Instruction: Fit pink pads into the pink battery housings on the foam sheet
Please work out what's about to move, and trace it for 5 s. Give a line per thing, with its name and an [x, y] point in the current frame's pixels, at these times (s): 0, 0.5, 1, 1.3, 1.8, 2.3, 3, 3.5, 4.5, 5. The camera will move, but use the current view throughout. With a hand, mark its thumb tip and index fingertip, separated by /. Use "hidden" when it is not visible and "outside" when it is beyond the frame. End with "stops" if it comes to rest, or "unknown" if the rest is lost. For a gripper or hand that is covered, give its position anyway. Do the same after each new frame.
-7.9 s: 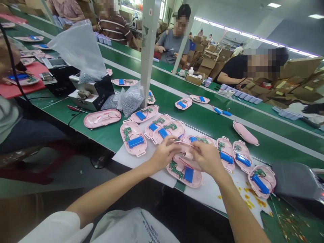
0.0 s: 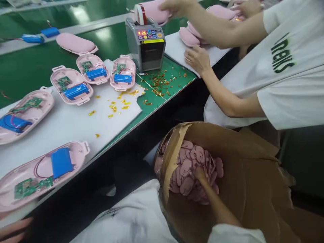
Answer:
pink oval pad with wires: hidden hidden [145, 165] [20, 155] [42, 152] outside outside outside outside outside
pink battery housing: [42, 175] [58, 167] [79, 163] [70, 167] [55, 177] [42, 178] stops

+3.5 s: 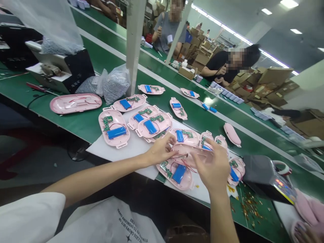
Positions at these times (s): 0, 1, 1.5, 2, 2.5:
pink oval pad with wires: [190, 151] [186, 156] [183, 153] [181, 151] [178, 148]
left hand: [182, 153]/[174, 144] [191, 155]/[183, 152] unknown
right hand: [193, 152]/[206, 143] [186, 152]/[184, 149] [298, 207]/[272, 199] [314, 214]/[293, 212] [178, 145]/[177, 149]

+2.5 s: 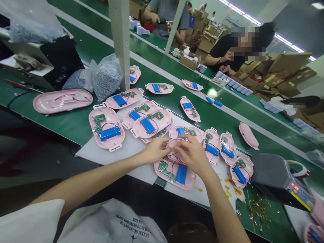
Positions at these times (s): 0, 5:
pink oval pad with wires: [177, 150] [237, 128]

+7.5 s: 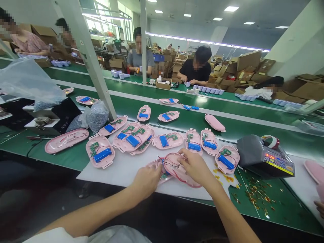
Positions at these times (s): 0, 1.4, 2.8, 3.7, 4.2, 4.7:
pink oval pad with wires: [183, 169] [151, 150] [160, 154] [154, 155] [150, 162] [211, 125]
pink battery housing: [159, 171] [157, 166] [157, 166] [157, 166] [150, 171] [206, 130]
pink battery housing: [169, 116] [169, 116] [169, 116] [169, 116] [169, 116] [185, 119]
left hand: [158, 176]/[158, 169] [146, 150]/[144, 146] [151, 152]/[149, 151] [144, 154]/[147, 150] [137, 158]/[149, 148] [193, 117]/[189, 113]
right hand: [180, 159]/[178, 159] [149, 143]/[149, 144] [245, 165]/[242, 169] [153, 147]/[158, 145] [151, 176]/[151, 149] [205, 130]/[217, 126]

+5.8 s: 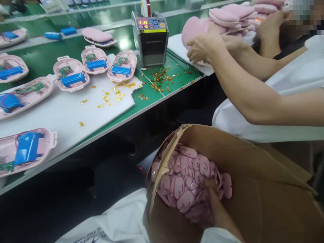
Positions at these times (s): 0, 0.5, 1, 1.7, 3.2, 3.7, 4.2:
pink battery housing: hidden [36, 153] [35, 153] [7, 161] stops
pink oval pad with wires: hidden hidden [97, 157] outside outside outside outside

